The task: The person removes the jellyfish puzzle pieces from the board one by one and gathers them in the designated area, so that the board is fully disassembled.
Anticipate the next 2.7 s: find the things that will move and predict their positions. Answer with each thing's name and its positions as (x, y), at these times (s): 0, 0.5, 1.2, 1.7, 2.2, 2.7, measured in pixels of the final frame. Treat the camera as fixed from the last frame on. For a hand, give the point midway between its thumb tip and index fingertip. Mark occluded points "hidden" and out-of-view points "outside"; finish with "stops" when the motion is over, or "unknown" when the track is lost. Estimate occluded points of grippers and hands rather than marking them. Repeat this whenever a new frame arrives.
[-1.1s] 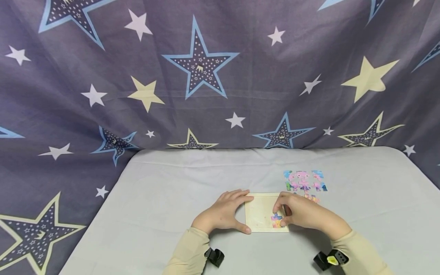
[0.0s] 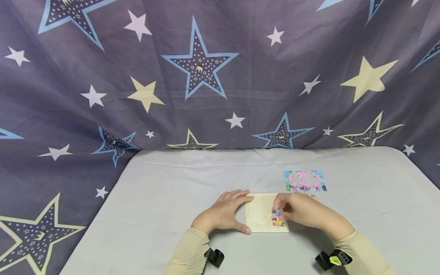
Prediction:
colorful jigsaw puzzle piece: (278, 218) (287, 209) (308, 199) (322, 197) (328, 200) hidden
right hand: (273, 215) (281, 205) (302, 192) (317, 189) (319, 192) unknown

